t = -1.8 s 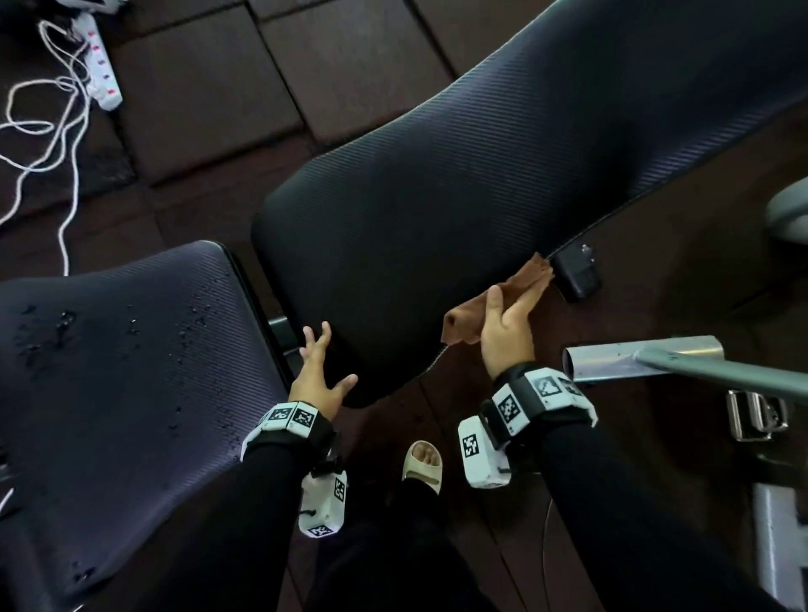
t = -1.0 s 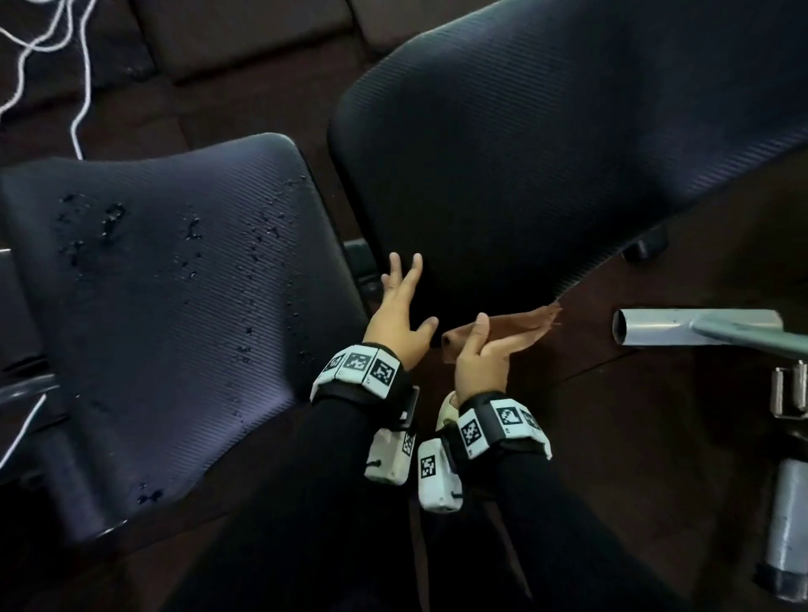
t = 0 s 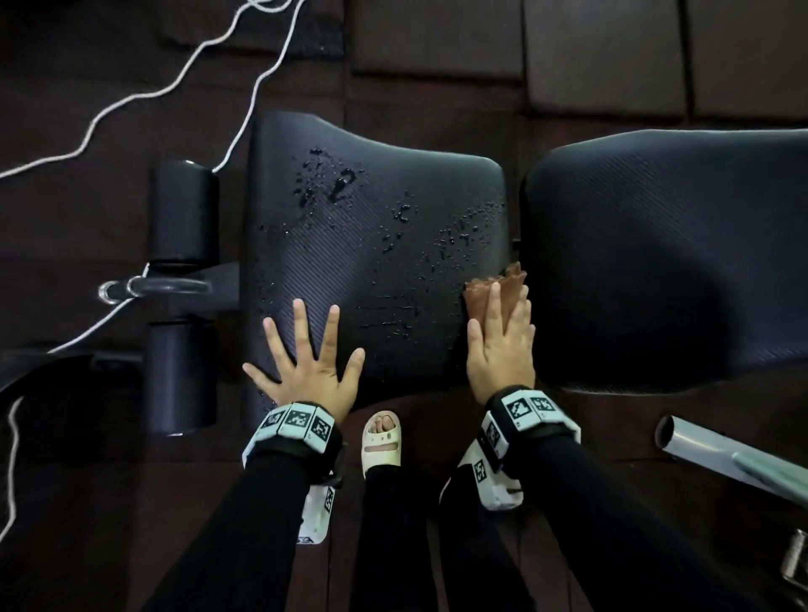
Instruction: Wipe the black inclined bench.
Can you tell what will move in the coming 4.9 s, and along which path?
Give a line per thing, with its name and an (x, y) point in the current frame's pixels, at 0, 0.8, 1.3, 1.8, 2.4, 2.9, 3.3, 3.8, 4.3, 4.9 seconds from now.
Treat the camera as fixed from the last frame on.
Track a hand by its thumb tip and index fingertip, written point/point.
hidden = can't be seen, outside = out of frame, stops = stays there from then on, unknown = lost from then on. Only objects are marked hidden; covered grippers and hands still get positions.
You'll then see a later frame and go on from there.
brown cleaning cloth: (494, 298) (487, 295) (441, 362) (428, 281) (434, 285) (463, 177) (401, 256) (468, 214) (431, 156) (400, 148)
left hand: (362, 351)/(332, 306) (352, 349)/(338, 309) (352, 348)/(337, 307) (353, 347)/(337, 307) (350, 346)/(334, 306) (348, 343)/(331, 308) (349, 342)/(331, 309) (348, 345)/(330, 310) (316, 349)/(255, 326) (326, 349)/(250, 333)
right hand: (472, 322)/(497, 282) (480, 325)/(491, 282) (435, 396)/(425, 355) (408, 309)/(408, 264) (421, 315)/(418, 268) (466, 210)/(458, 170) (403, 288)/(378, 251) (469, 246)/(461, 204) (424, 180)/(416, 140) (391, 171)/(386, 131)

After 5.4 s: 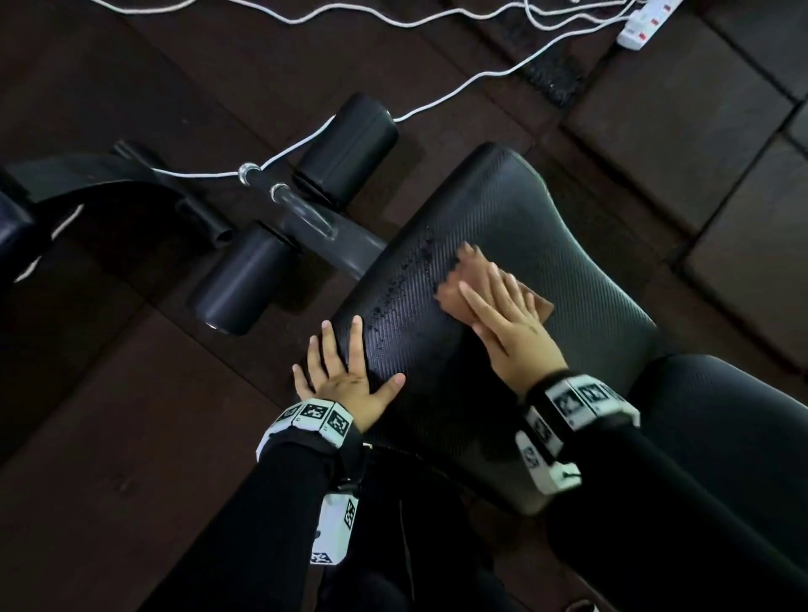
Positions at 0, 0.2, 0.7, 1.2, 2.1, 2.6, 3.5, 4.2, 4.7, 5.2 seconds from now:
brown cleaning cloth: (484, 289) (550, 267) (468, 266) (528, 191) (463, 276) (441, 411) (428, 394) (352, 409) (319, 363) (317, 361)
left hand: (404, 376)/(354, 319) (405, 376)/(354, 319) (404, 376)/(352, 319) (406, 375)/(353, 320) (345, 374)/(331, 332) (319, 400)/(309, 355) (319, 400)/(310, 356) (314, 409)/(285, 376) (312, 409)/(283, 380) (299, 403)/(285, 377)
right hand: (478, 326)/(468, 281) (543, 300)/(550, 251) (466, 298)/(451, 252) (515, 219)/(519, 174) (456, 305)/(445, 256) (463, 455)/(423, 411) (432, 429)/(413, 387) (344, 450)/(325, 405) (306, 401)/(294, 362) (308, 396)/(293, 361)

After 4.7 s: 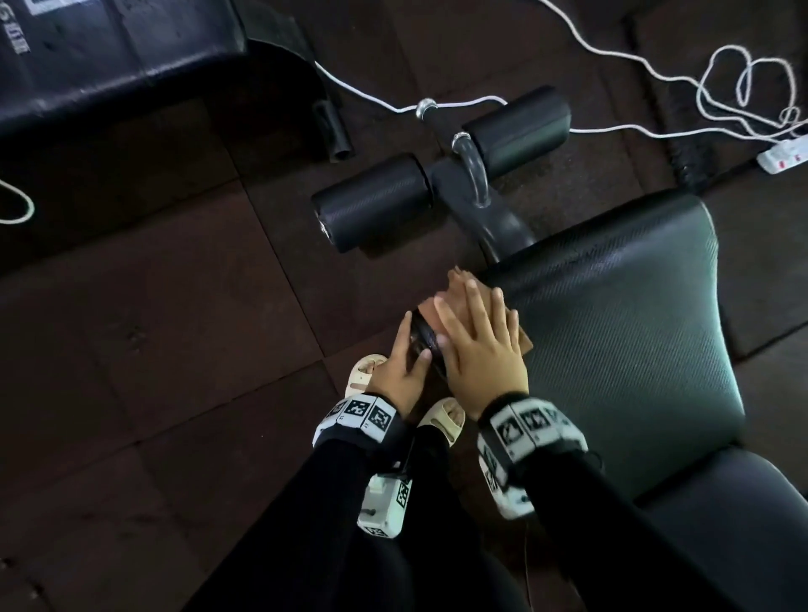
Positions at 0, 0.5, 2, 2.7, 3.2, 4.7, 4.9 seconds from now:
brown cleaning cloth: (467, 309) (462, 306) (670, 204) (689, 322) (708, 388) (590, 514) (598, 527)
left hand: (427, 347)/(405, 309) (421, 336)/(408, 308) (416, 300)/(426, 299) (416, 298)/(423, 299) (419, 296)/(423, 298) (433, 295)/(416, 300) (434, 311)/(414, 301)
right hand: (441, 337)/(440, 297) (442, 334)/(435, 296) (668, 190)/(670, 173) (704, 288)/(712, 269) (724, 367)/(727, 345) (598, 500)/(639, 502) (590, 520)/(630, 508)

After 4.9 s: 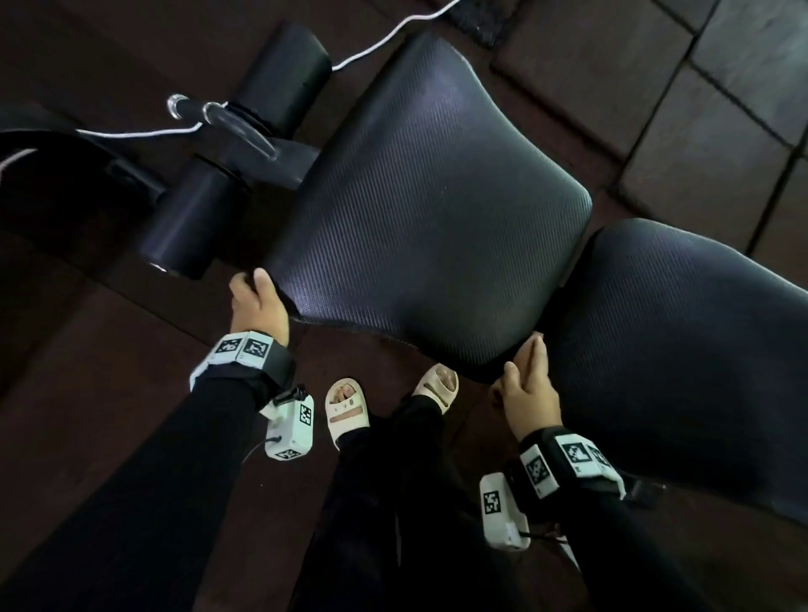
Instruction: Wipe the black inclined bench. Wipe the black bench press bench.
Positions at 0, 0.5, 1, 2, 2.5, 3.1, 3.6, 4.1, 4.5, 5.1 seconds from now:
brown cleaning cloth: (520, 363) (457, 312) (467, 310) (303, 314) (248, 279) (307, 308) (417, 362) (566, 486) outside hidden
left hand: (255, 270)/(246, 275) (308, 315)/(266, 308) (482, 327)/(439, 302) (312, 299)/(282, 332) (255, 267)/(219, 283) (327, 328)/(301, 290) (470, 389)/(417, 327) (618, 550)/(578, 429) outside/(494, 581) unknown
right hand: (508, 362)/(538, 330) (444, 361)/(450, 310) (509, 301)/(507, 252) (501, 303)/(500, 254) (502, 305)/(500, 256) (477, 304)/(476, 273) (596, 405)/(563, 312) outside/(764, 321) outside/(749, 373) outside

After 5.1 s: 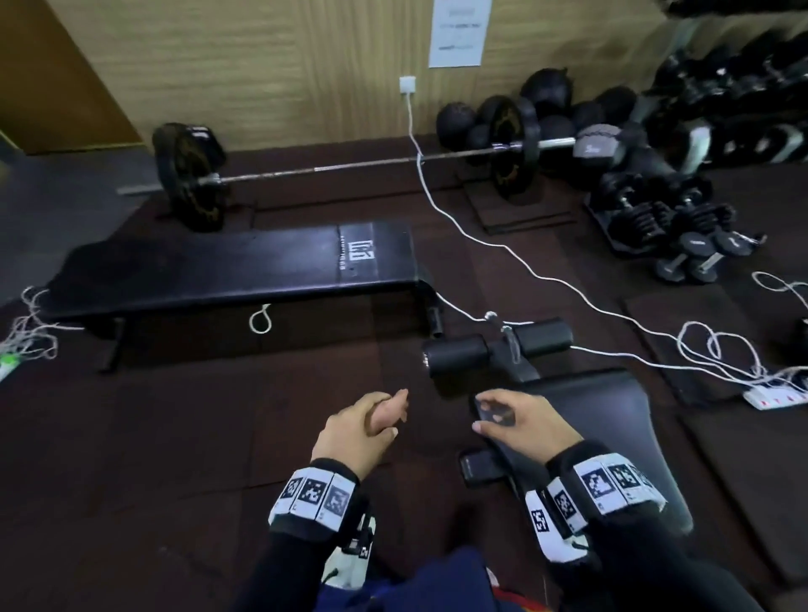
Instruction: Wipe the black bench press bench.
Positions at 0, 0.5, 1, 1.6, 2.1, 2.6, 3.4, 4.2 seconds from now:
brown cleaning cloth: (390, 410) (265, 348) (322, 274) (342, 253) (358, 274) (349, 271) (362, 277) (364, 273)
left hand: (394, 431)/(392, 397) (268, 362)/(269, 333) (317, 286)/(313, 264) (327, 251)/(327, 240) (329, 276)/(329, 263) stops
right hand: (473, 427)/(473, 400) (333, 370)/(336, 354) (333, 268)/(332, 289) (347, 248)/(348, 247) (362, 265)/(369, 256) (340, 274)/(340, 264) (352, 279)/(355, 269) (353, 272)/(356, 261)

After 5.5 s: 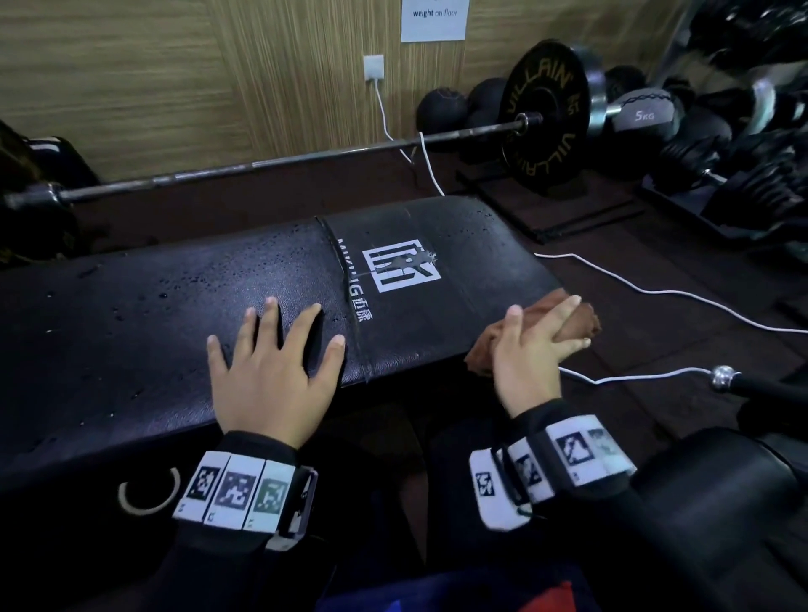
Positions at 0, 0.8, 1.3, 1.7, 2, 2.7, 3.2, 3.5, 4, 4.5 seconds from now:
brown cleaning cloth: (533, 331) (535, 282) (495, 223) (419, 237) (471, 221) (452, 230) (420, 209) (329, 223) (365, 217) (310, 263)
left hand: (338, 337)/(319, 306) (264, 343)/(254, 311) (265, 341)/(254, 318) (264, 342)/(254, 319) (267, 344)/(255, 319) (264, 340)/(255, 316) (253, 349)/(234, 324) (254, 350)/(235, 323) (251, 352)/(231, 323) (246, 349)/(228, 320)
right hand: (507, 306)/(569, 296) (519, 269)/(546, 240) (486, 207)/(490, 206) (417, 248)/(388, 221) (472, 231)/(443, 203) (460, 242)/(424, 212) (396, 199)/(387, 211) (301, 217)/(290, 225) (347, 210)/(321, 207) (324, 267)/(286, 260)

